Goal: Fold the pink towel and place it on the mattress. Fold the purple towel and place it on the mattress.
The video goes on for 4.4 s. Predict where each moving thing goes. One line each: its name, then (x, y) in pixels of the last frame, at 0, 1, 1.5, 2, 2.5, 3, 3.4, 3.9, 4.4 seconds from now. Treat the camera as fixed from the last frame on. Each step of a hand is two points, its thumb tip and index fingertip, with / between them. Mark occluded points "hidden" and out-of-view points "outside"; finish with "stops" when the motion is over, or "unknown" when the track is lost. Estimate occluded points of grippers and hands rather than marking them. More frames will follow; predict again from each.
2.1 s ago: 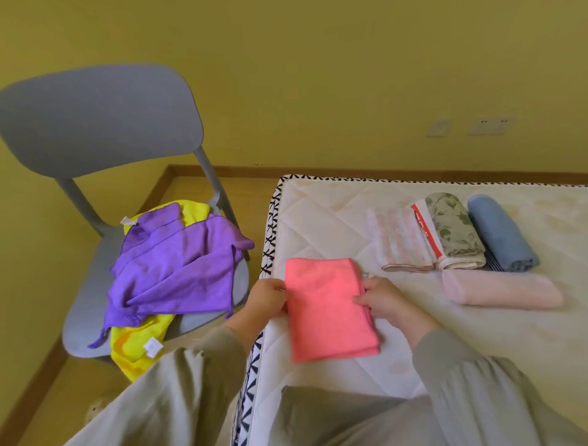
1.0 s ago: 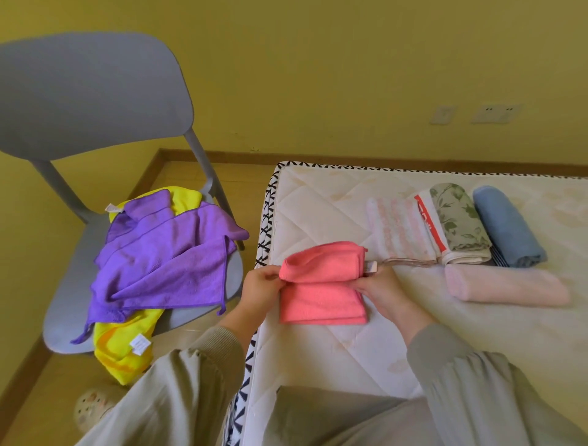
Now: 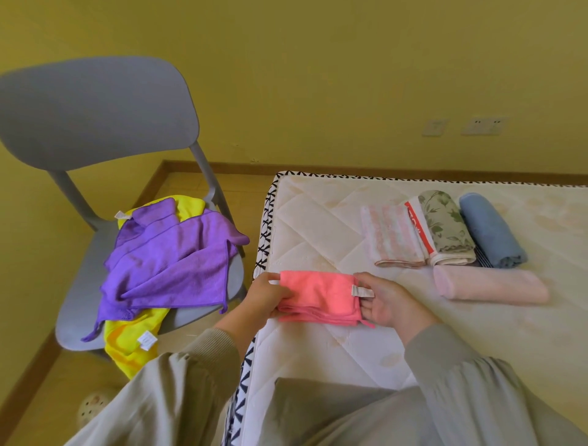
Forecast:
bright pink towel: (320, 296) (318, 298) (318, 298) (321, 297) (355, 246) (393, 218) (397, 227) stops
left hand: (287, 295)/(283, 281) (301, 292)/(306, 265) (301, 299)/(300, 269) (300, 298)/(298, 268) (306, 279)/(300, 255) (331, 281)/(321, 255) stops
right hand: (347, 277)/(347, 285) (324, 286)/(326, 259) (333, 288)/(343, 265) (330, 292)/(333, 288) (370, 246)/(374, 244) (393, 241)/(386, 216) (397, 256)/(387, 229) (372, 225)/(381, 204) (367, 241)/(381, 217)

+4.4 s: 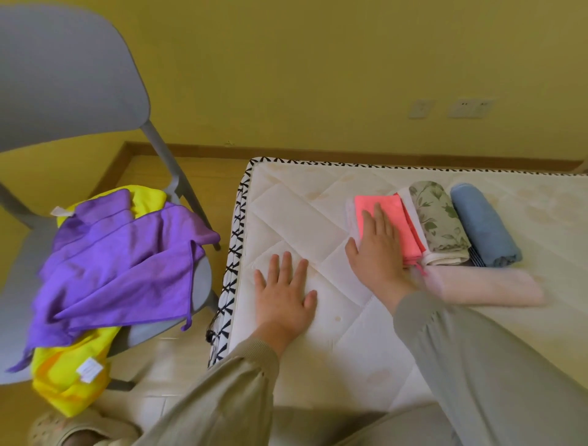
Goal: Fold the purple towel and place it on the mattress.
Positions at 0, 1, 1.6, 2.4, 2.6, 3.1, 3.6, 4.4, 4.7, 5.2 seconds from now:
purple towel: (124, 271) (118, 269) (157, 248) (269, 325) (208, 360) outside (204, 399) (222, 284) (266, 315) (279, 328)
left hand: (311, 288)/(301, 256) (168, 298)/(170, 299) (90, 122)/(93, 132) unknown
right hand: (350, 238)/(367, 211) (229, 300)/(230, 268) (179, 217)/(183, 146) unknown

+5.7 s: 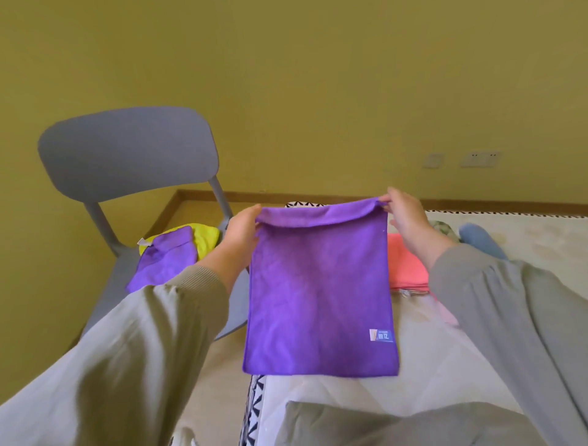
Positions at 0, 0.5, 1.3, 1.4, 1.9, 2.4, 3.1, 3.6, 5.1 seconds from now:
purple towel: (321, 290) (319, 300) (317, 306) (317, 307) (320, 301) (320, 324) (323, 325) (326, 323) (289, 297)
left hand: (262, 207)/(265, 208) (249, 284)/(252, 279) (247, 341)/(261, 334) (246, 346)/(252, 334) (255, 327)/(251, 309) (281, 314)/(282, 286) (313, 304)/(307, 280) (327, 329)/(318, 299) (246, 158)/(245, 197)
right hand: (386, 192)/(377, 201) (391, 289)/(389, 286) (400, 342)/(391, 348) (397, 340)/(394, 345) (394, 321)/(393, 327) (350, 308)/(349, 294) (342, 300)/(347, 282) (376, 309)/(381, 318) (354, 217)/(344, 219)

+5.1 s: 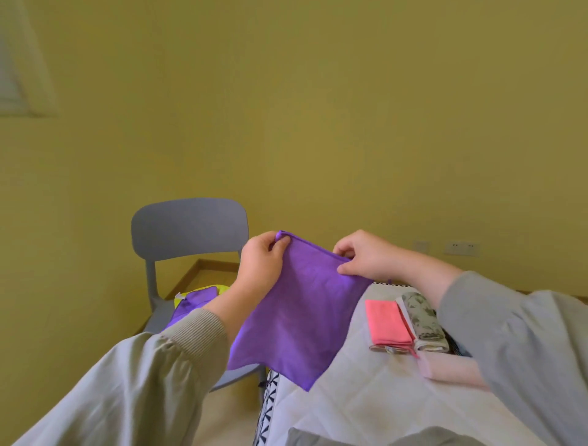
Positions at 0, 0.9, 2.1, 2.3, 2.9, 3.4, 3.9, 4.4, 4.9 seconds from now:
purple towel: (301, 308) (313, 305) (320, 365) (322, 362) (327, 358) (326, 366) (328, 368) (323, 366) (321, 363)
left hand: (283, 235)/(280, 255) (249, 246)/(260, 244) (283, 317)/(290, 314) (291, 314)/(295, 309) (293, 362)/(295, 358) (285, 382)/(299, 381) (292, 382)/(303, 384) (287, 349)/(287, 337) (286, 338)/(296, 339)
right hand: (338, 269)/(333, 270) (351, 246)/(361, 242) (353, 312)/(349, 313) (350, 301)/(347, 307) (363, 364)/(361, 354) (364, 391)/(366, 392) (369, 384)/(372, 390) (319, 373)/(333, 348) (319, 373)/(331, 349)

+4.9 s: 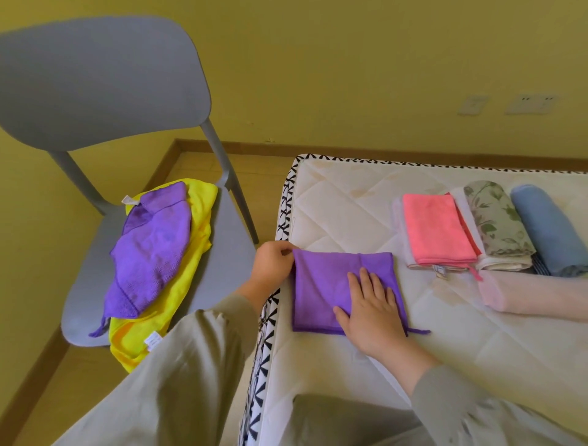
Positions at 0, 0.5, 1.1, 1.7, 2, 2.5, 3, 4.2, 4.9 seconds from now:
purple towel: (338, 291) (340, 291) (345, 294) (345, 294) (354, 294) (365, 284) (375, 326) (359, 311) (356, 301)
left hand: (287, 256)/(301, 256) (306, 255)/(295, 267) (323, 277)/(326, 262) (333, 286)/(315, 253) (345, 312)/(342, 276) (344, 284)/(334, 238) (359, 293)/(372, 284) (319, 284)/(312, 280) (319, 286)/(321, 278)
right hand: (335, 301)/(351, 267) (333, 303)/(351, 269) (349, 278)/(349, 249) (369, 279)/(383, 257) (386, 284)/(392, 288) (383, 269)/(382, 261) (402, 274)/(402, 271) (379, 291)/(381, 295) (382, 294)/(386, 285)

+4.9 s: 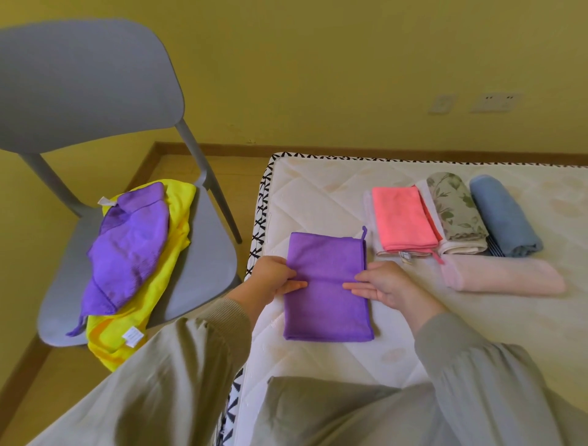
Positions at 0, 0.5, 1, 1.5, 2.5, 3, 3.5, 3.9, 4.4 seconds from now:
purple towel: (327, 287) (323, 274) (325, 291) (324, 291) (322, 297) (322, 297) (324, 295) (325, 296) (362, 220)
left hand: (293, 276)/(295, 268) (288, 270)/(292, 264) (284, 266)/(281, 276) (290, 291)/(282, 255) (318, 297)/(317, 264) (311, 300)/(304, 265) (306, 298)/(293, 265) (306, 297)/(293, 263) (319, 273)/(312, 245)
right hand: (353, 281)/(356, 272) (350, 272)/(346, 263) (359, 269)/(351, 275) (345, 296)/(352, 290) (342, 272)/(340, 243) (329, 296)/(337, 266) (340, 281)/(357, 275) (326, 292)/(324, 289) (371, 225)/(369, 216)

